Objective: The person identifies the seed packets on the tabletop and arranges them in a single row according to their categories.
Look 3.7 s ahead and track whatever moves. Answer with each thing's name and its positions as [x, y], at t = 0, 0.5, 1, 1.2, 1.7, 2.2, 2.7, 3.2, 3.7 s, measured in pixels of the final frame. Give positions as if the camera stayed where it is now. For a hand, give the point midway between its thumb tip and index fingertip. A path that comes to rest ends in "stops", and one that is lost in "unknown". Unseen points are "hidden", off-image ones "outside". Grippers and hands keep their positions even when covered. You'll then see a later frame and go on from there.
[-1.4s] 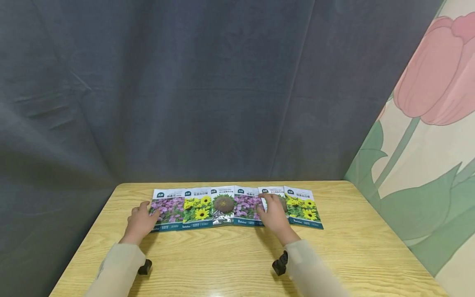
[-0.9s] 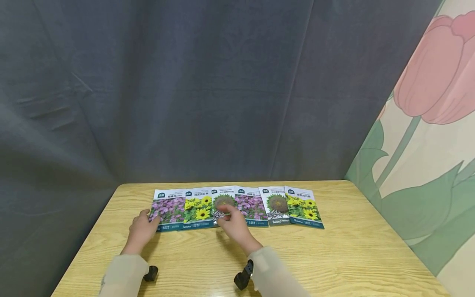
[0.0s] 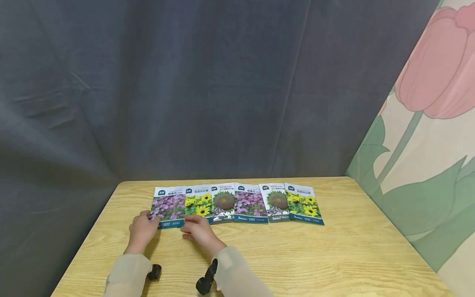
purple flower seed packet: [168, 207] [167, 209] [169, 216] [168, 217] [166, 220] [166, 225] [164, 234] [160, 242] [156, 252]
left hand: [158, 214] [155, 216] [153, 223] [154, 225] [153, 228] [151, 232] [149, 241] [145, 249] [141, 258]
right hand: [189, 221] [188, 224] [189, 227] [189, 228] [187, 232] [187, 241] [187, 245] [184, 252] [180, 261]

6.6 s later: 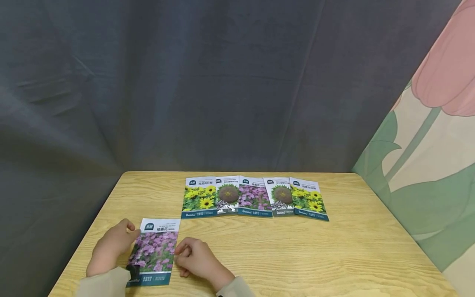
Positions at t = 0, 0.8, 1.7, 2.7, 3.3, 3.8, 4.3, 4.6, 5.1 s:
purple flower seed packet: [255, 197] [255, 197] [255, 197] [254, 197] [253, 200] [250, 202] [247, 206] [245, 210] [238, 217]
left hand: [142, 232] [189, 215] [235, 208] [246, 208] [244, 208] [241, 211] [236, 216] [233, 221] [225, 227]
right hand: [180, 257] [224, 224] [266, 210] [273, 211] [276, 214] [274, 214] [270, 212] [268, 213] [262, 218]

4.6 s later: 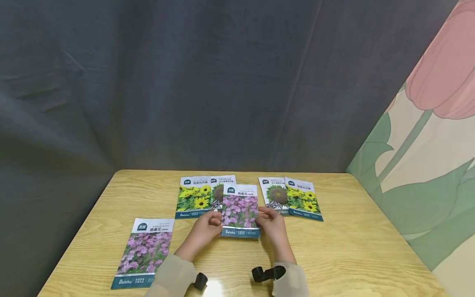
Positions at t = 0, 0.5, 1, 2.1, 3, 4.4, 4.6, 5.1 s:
purple flower seed packet: [240, 210] [233, 218] [225, 227] [204, 240] [193, 248] [188, 251] stops
left hand: [228, 221] [220, 228] [212, 227] [191, 223] [180, 234] [174, 239] stops
right hand: [263, 214] [257, 218] [249, 225] [228, 235] [218, 242] [213, 244] stops

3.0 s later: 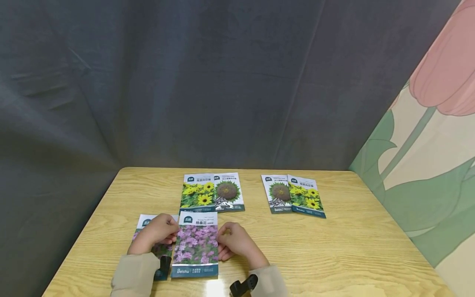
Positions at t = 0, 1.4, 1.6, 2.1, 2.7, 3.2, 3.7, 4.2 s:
left hand: [184, 230] [178, 235] [177, 236] [177, 236] [179, 232] [181, 219] [185, 206] [188, 202]
right hand: [221, 238] [217, 240] [217, 241] [218, 243] [218, 242] [220, 236] [227, 220] [230, 210]

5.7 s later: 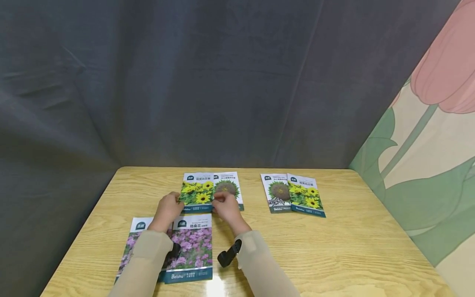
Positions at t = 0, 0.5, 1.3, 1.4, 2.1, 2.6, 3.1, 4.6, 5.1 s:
yellow flower seed packet: [197, 193] [198, 195] [208, 196] [210, 198] [222, 208] [227, 214] [233, 226] [234, 244] [233, 243]
left hand: [186, 198] [184, 199] [193, 203] [195, 203] [207, 212] [213, 218] [218, 227] [222, 241] [220, 240]
right hand: [219, 198] [220, 199] [232, 202] [233, 204] [246, 213] [251, 210] [258, 208] [254, 220] [253, 220]

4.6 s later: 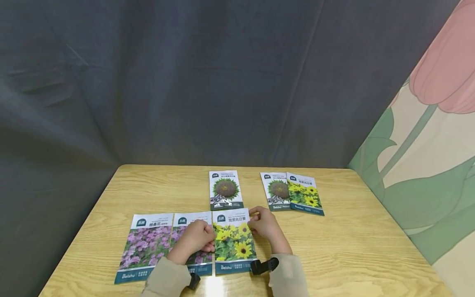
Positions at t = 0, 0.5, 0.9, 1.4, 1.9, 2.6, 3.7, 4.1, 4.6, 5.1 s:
left hand: [221, 239] [219, 238] [218, 238] [218, 238] [218, 236] [226, 222] [263, 201] [279, 196] [295, 200] [300, 203]
right hand: [254, 218] [252, 218] [252, 219] [252, 219] [252, 217] [257, 214] [304, 203] [325, 197] [325, 202] [324, 204]

